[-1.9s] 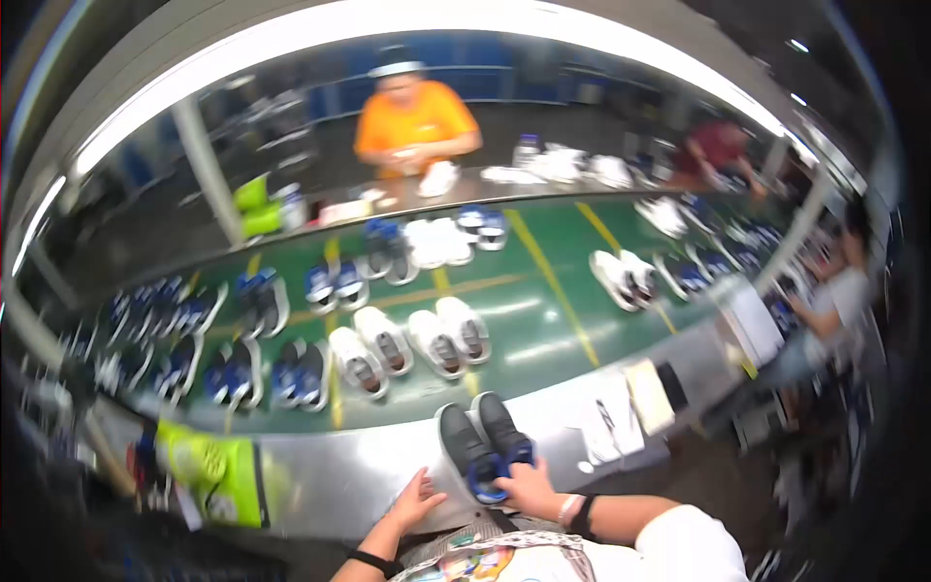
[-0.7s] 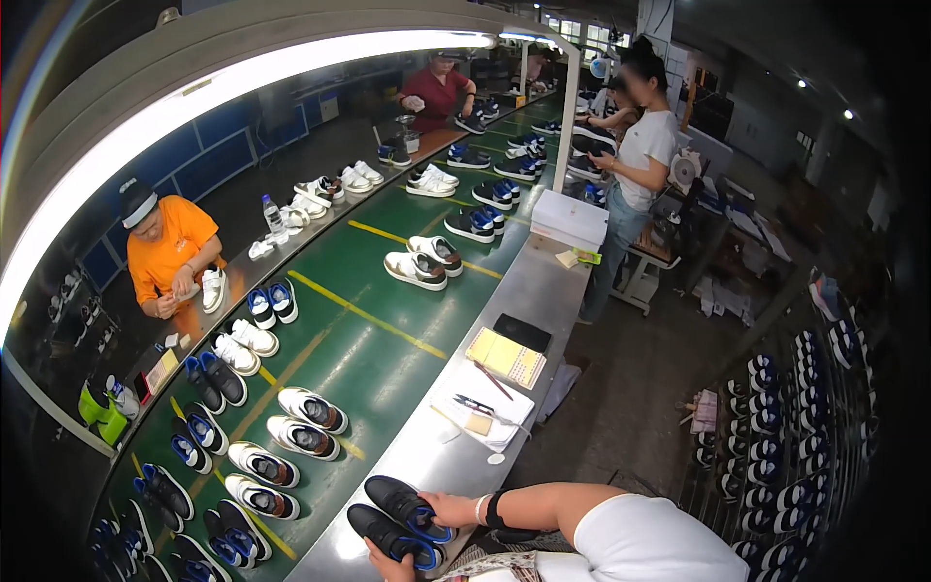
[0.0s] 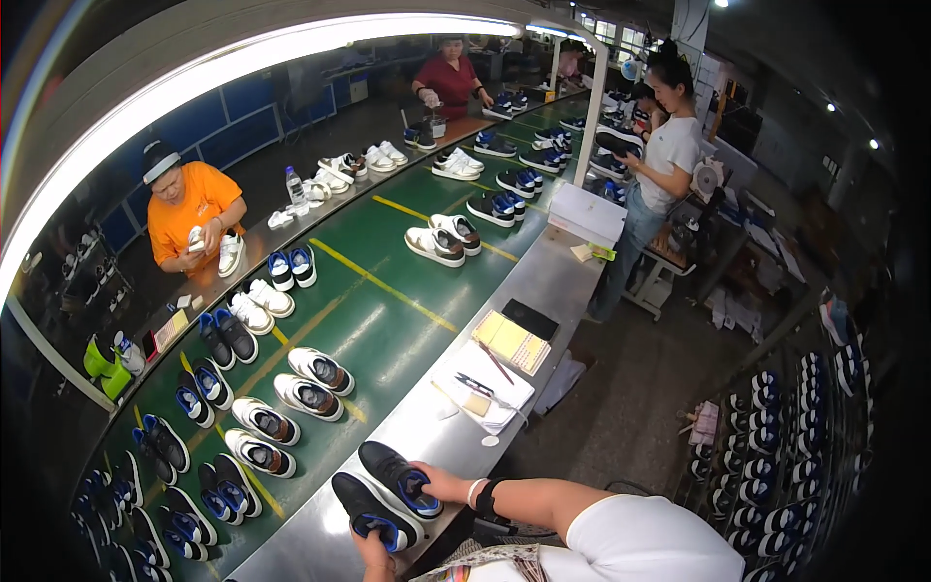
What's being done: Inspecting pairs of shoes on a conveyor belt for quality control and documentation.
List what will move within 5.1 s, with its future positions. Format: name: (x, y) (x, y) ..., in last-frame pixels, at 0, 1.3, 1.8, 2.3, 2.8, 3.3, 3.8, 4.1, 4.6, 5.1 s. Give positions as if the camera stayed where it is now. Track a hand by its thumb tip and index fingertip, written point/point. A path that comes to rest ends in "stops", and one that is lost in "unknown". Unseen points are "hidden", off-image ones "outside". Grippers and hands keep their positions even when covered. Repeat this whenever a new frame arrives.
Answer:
pair of black sneakers with blue lining: (388, 495) (354, 463) (350, 468) (357, 479) (348, 494) (354, 502) (357, 498) (362, 498) (357, 509) (359, 403)
left hand: (379, 529)/(359, 513) (267, 509)/(295, 483) (281, 508)/(311, 483) (258, 529)/(301, 501) (269, 540)/(273, 508) (274, 531)/(289, 516) (303, 529)/(310, 513) (306, 531)/(312, 518) (343, 554)/(335, 540) outside/(318, 563)
right hand: (422, 486)/(410, 461) (389, 429)/(347, 464) (365, 438)/(315, 473) (378, 447)/(346, 473) (364, 463)/(353, 460) (368, 462)/(348, 482) (363, 479)/(337, 494) (363, 479)/(347, 490) (386, 562)/(371, 542) (387, 451)/(377, 426)

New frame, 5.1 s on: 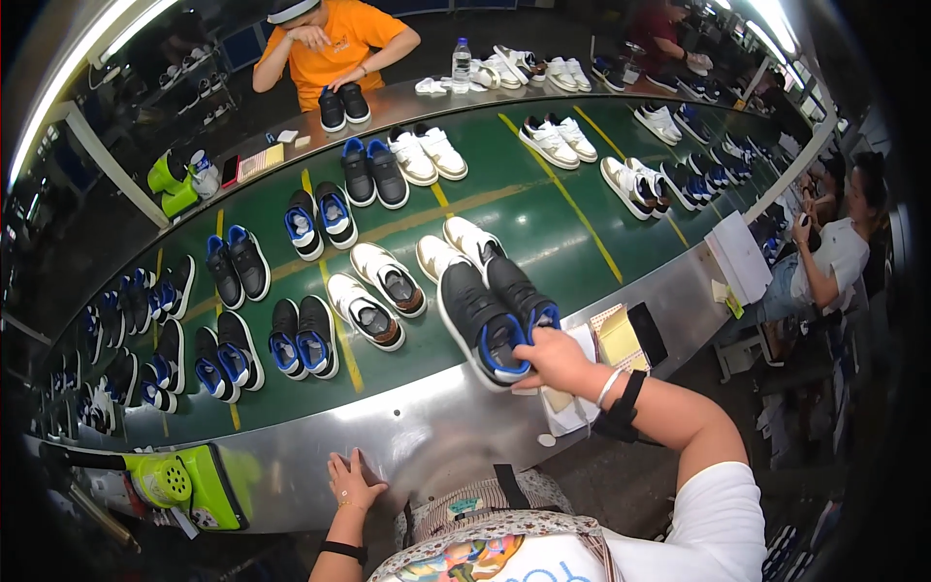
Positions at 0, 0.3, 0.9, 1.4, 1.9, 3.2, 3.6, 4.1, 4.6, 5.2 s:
pair of black sneakers with blue lining: (495, 314) (552, 200) (554, 210) stops
pair of white and gold sneakers: (454, 249) (454, 249) (472, 316) (420, 433) (414, 431) (382, 445) (391, 452) (382, 446) (376, 441) (379, 436)
left hand: (385, 490)/(353, 452) (382, 495)/(347, 452) (371, 488)/(334, 448) (375, 441)/(374, 435) (382, 418)/(384, 426) (354, 483)/(341, 448) (348, 454)/(348, 437) (321, 442)/(344, 437) (326, 439)/(348, 434) (341, 465)/(346, 451)
right hand: (519, 385)/(522, 356) (531, 247)/(531, 213) (467, 376)/(470, 352) (428, 450)/(436, 442) (428, 412)/(432, 419) (433, 479)/(430, 444) (437, 454)/(442, 435) (434, 436)/(408, 437) (407, 435)/(382, 436) (385, 505)/(377, 484)

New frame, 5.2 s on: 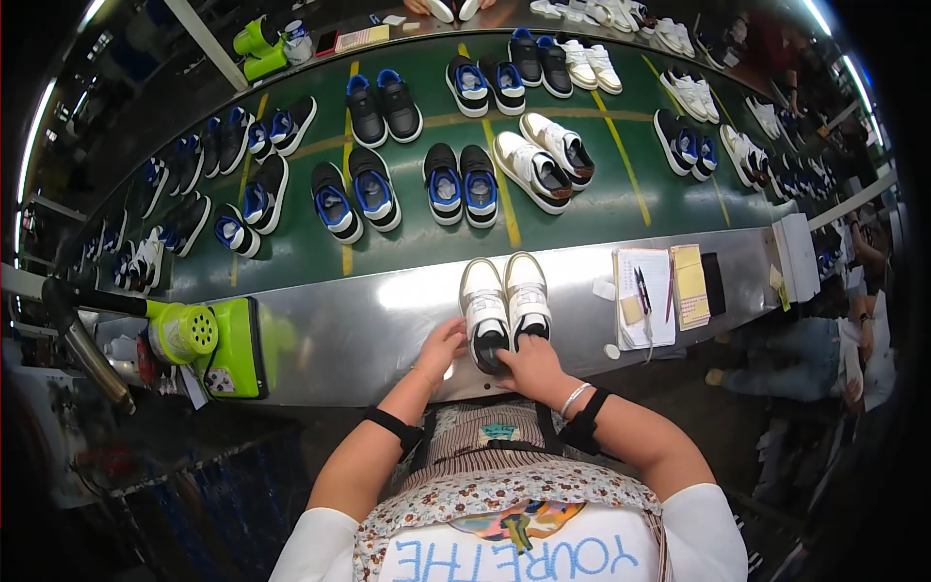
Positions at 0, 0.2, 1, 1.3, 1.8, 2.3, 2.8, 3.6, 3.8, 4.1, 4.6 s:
pair of white and gold sneakers: (505, 307) (504, 308) (635, 131) stops
pair of white and gold sneakers: (544, 162) (544, 162) (529, 164) (542, 187) (483, 322) (483, 318) (450, 313) (431, 317) (429, 316) (414, 315) (416, 326)
left hand: (459, 334)/(463, 321) (430, 348)/(420, 323) (411, 383)/(391, 327) (415, 374)/(398, 319) (466, 365)/(448, 316) (439, 348)/(441, 325) (408, 338)/(422, 317) (389, 336)/(405, 318) (385, 339)/(398, 315) (333, 345)/(356, 297) (344, 322)/(371, 298)
right hand: (505, 382)/(504, 356) (511, 372)/(516, 350) (564, 215)/(549, 188) (551, 242)/(559, 218) (523, 358)/(532, 333) (541, 346)/(542, 320) (495, 341)/(487, 320) (479, 364)/(471, 334) (477, 366)/(470, 331) (498, 365)/(482, 321) (497, 347)/(486, 320)

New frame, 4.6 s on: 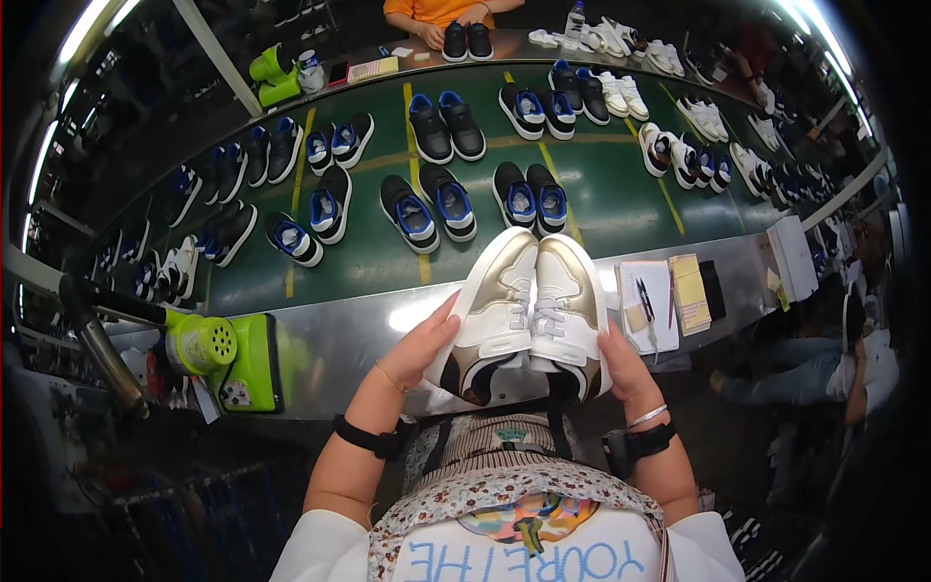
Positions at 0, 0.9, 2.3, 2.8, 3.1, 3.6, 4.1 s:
pair of white and gold sneakers: (525, 316) (505, 320) (606, 163) stops
pair of black sneakers with blue lining: (529, 196) (529, 196) (529, 196) (529, 196) (524, 198) (494, 275) (398, 333)
stapled printed paper sheets: hidden hidden (644, 216) (632, 232) (662, 227) (677, 203) (656, 195)
left hand: (459, 310)/(475, 292) (454, 310)/(476, 308) (468, 342)/(473, 346) (475, 330)/(473, 325) (538, 254)/(529, 227) (506, 340)/(492, 319) (519, 360)/(502, 320)
right hand: (600, 330)/(580, 312) (551, 319)/(525, 314) (623, 232)/(636, 216) (661, 238)/(669, 244) (690, 232)/(688, 233) (708, 243)/(704, 232) (700, 242)/(693, 226)

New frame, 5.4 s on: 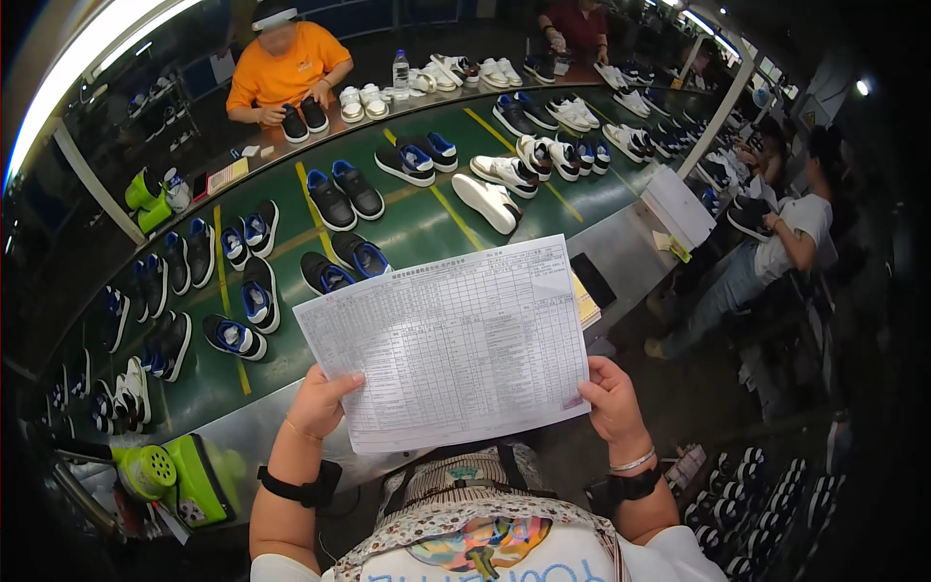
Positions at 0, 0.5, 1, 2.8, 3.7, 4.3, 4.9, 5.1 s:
stapled printed paper sheets: (448, 346) (523, 360) (573, 367) (609, 374) (635, 371) (624, 337) (661, 295) (664, 297)
left hand: (361, 378)/(365, 350) (434, 379)/(441, 352) (494, 393)/(498, 363) (548, 384)/(552, 352) (567, 357)/(566, 330) (604, 356)/(610, 297) (638, 330)/(639, 279) (639, 316)/(641, 296)
right hand: (582, 385)/(577, 361) (636, 394)/(630, 376) unknown

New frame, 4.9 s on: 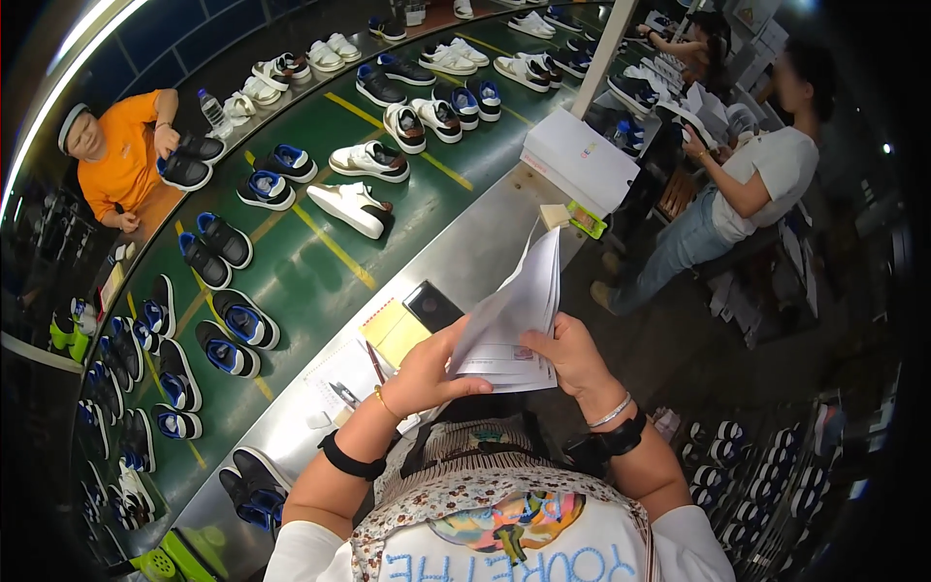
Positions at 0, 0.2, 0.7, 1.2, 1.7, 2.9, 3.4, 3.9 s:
stapled printed paper sheets: (511, 326) (521, 321) (544, 266) (558, 253) (514, 266) (477, 266) stops
small green snack packet: (586, 220) (586, 220) (586, 220) (586, 220) (586, 220) (535, 263) (526, 259) (526, 259)
left hand: (485, 376)/(480, 311) (494, 347)/(494, 321) (460, 259)/(407, 213) (484, 240)/(427, 191) (519, 357)/(515, 334) (457, 413)/(446, 397) (452, 456)/(437, 444) (428, 494)/(413, 483)
right hand: (523, 337)/(517, 323) (550, 310)/(539, 304) (612, 304)/(598, 297) (625, 302)/(611, 296) (564, 271)/(561, 269) (530, 270)/(526, 267) (542, 282)/(550, 282) (547, 261)/(564, 249)

